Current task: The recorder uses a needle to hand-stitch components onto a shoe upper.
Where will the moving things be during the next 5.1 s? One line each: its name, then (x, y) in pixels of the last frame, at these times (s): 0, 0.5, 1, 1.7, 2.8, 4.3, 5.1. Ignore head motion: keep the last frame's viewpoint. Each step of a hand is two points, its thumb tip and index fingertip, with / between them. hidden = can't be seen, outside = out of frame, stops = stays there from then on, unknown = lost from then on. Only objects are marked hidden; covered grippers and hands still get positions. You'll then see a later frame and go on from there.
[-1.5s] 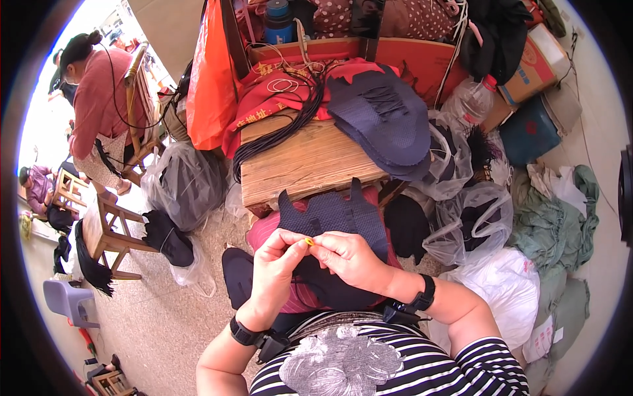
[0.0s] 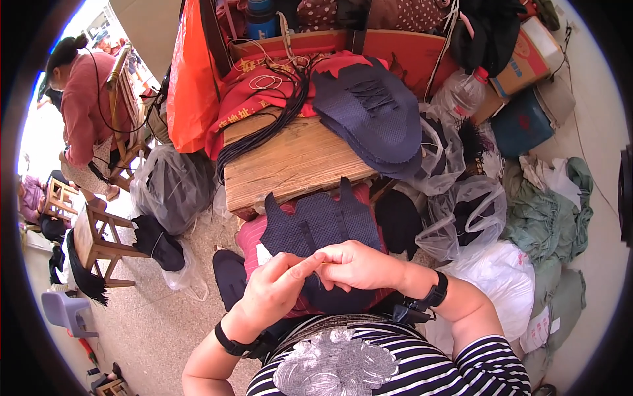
yellow plastic needle: hidden (291, 240) (290, 236) (290, 236) (316, 250) (337, 234) (342, 235)
navy knit shoe upper: (324, 233) (325, 248) (324, 247) hidden (355, 252) (354, 256) (360, 260)
dark cord: hidden (270, 251) (281, 244) (282, 244) hidden hidden hidden
left hand: (300, 273)/(316, 252) (270, 248)/(272, 243) (269, 246)/(272, 241) (272, 247)/(273, 243) (293, 256)/(293, 253) (318, 241)/(317, 236) (343, 251)/(328, 232)
right hand: (316, 267)/(313, 273) (339, 249)/(342, 205) (340, 250)/(342, 204) unknown

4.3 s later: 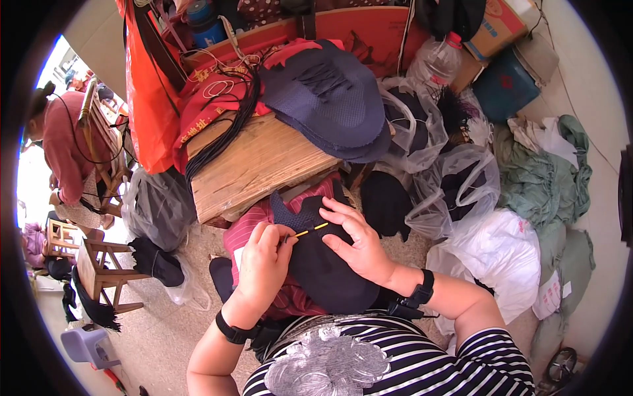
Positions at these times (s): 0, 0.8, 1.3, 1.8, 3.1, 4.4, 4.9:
yellow plastic needle: (310, 231) (314, 231) (318, 234) (358, 230) (299, 247) (328, 226) (343, 217)
left hand: (291, 240)/(289, 235) (319, 246)/(300, 229) (317, 248)/(295, 229) (316, 250)/(295, 227) (283, 265)/(283, 267) (316, 242)/(308, 248) (323, 251)/(301, 212)
right hand: (324, 242)/(320, 215) (330, 239)/(329, 227) (327, 240)/(345, 232) (361, 237)/(374, 233) (333, 262)/(338, 230) (342, 220)/(335, 217) (386, 193)/(381, 199)

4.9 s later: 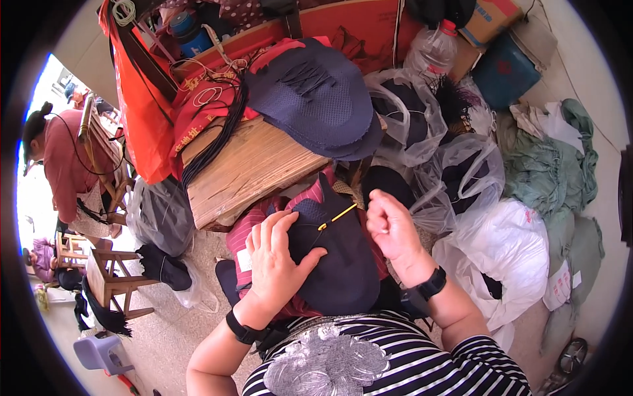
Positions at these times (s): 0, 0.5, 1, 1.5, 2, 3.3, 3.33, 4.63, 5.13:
yellow plastic needle: (338, 216) (340, 213) (356, 200) (374, 194) (405, 191) (528, 151) (529, 151) (316, 203) (306, 212)
navy knit shoe upper: (332, 250) (330, 249) (329, 250) (322, 250) (323, 248) (323, 245) (324, 245) (316, 274) (316, 274)
dark cord: (313, 243) (323, 243) (317, 228) (314, 232) (332, 220) (396, 196) (396, 197) (299, 230) (294, 234)
left hand: (318, 252)/(293, 214) (323, 258)/(292, 208) (318, 259)/(293, 213) (314, 299)/(317, 274) (310, 300)/(313, 277) (318, 301)/(326, 272) (318, 301)/(326, 272) (292, 234)/(291, 226) (293, 235)/(292, 230)
right hand: (381, 190)/(377, 196) (338, 204)/(342, 227) (357, 193)/(345, 201) (366, 200)/(354, 192) (396, 198)/(385, 200) (518, 145)/(513, 147) (519, 144)/(514, 146) (314, 197)/(297, 211) (305, 205)/(297, 213)

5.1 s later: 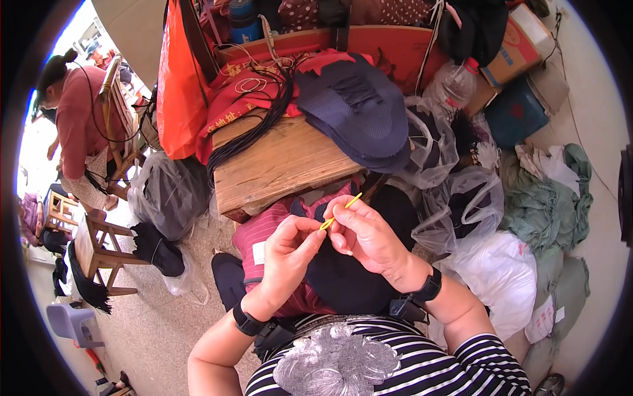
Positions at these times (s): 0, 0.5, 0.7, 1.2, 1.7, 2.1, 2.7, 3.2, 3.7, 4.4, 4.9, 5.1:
yellow plastic needle: (340, 212) (336, 214) (332, 215) (330, 217) (330, 217) (330, 217) (348, 211) (382, 188) (331, 238) (363, 220) (454, 155) (507, 159)
navy knit shoe upper: (342, 270) (342, 270) (342, 270) (342, 270) (342, 270) (342, 270) (342, 270) (342, 250) (344, 257) (343, 256) (347, 249) (346, 250)
dark cord: (322, 232) (319, 232) (314, 231) (313, 231) (314, 235) (314, 232) (323, 234) (337, 233) (319, 235) (333, 236) (366, 215) (394, 205)
left hand: (321, 233)/(320, 228) (315, 233)/(314, 232) (312, 233)/(312, 231) (308, 233)/(309, 230) (308, 235)/(312, 229) (311, 234)/(308, 224) (314, 237)/(310, 232) (299, 252)/(295, 243) (313, 258)/(300, 240) (315, 257)/(303, 239) (316, 244)/(311, 241) (315, 243)/(310, 241)
right hand: (341, 205)/(331, 212) (335, 209)/(323, 215) (332, 211)/(320, 217) (329, 213)/(321, 220) (326, 214)/(323, 221) (322, 219)/(319, 225) (337, 220)/(327, 218) (373, 209)/(366, 205) (339, 240)/(342, 231) (353, 236)/(356, 230) (455, 166)/(446, 163) (503, 162)/(502, 156)

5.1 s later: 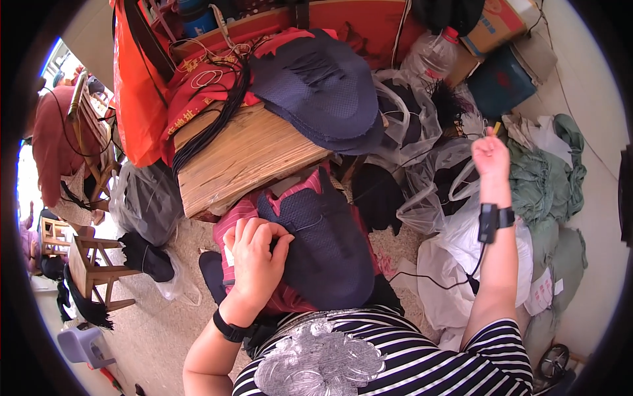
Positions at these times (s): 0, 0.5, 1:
yellow plastic needle: (494, 131) (496, 106) (320, 238)
dark cord: (371, 188) (362, 199) (305, 226)
left hand: (288, 238)/(282, 236) (287, 237)/(281, 235) (301, 259)/(283, 251)
right hand: (491, 133)/(488, 127) (498, 122)/(491, 113) (333, 238)/(334, 229)

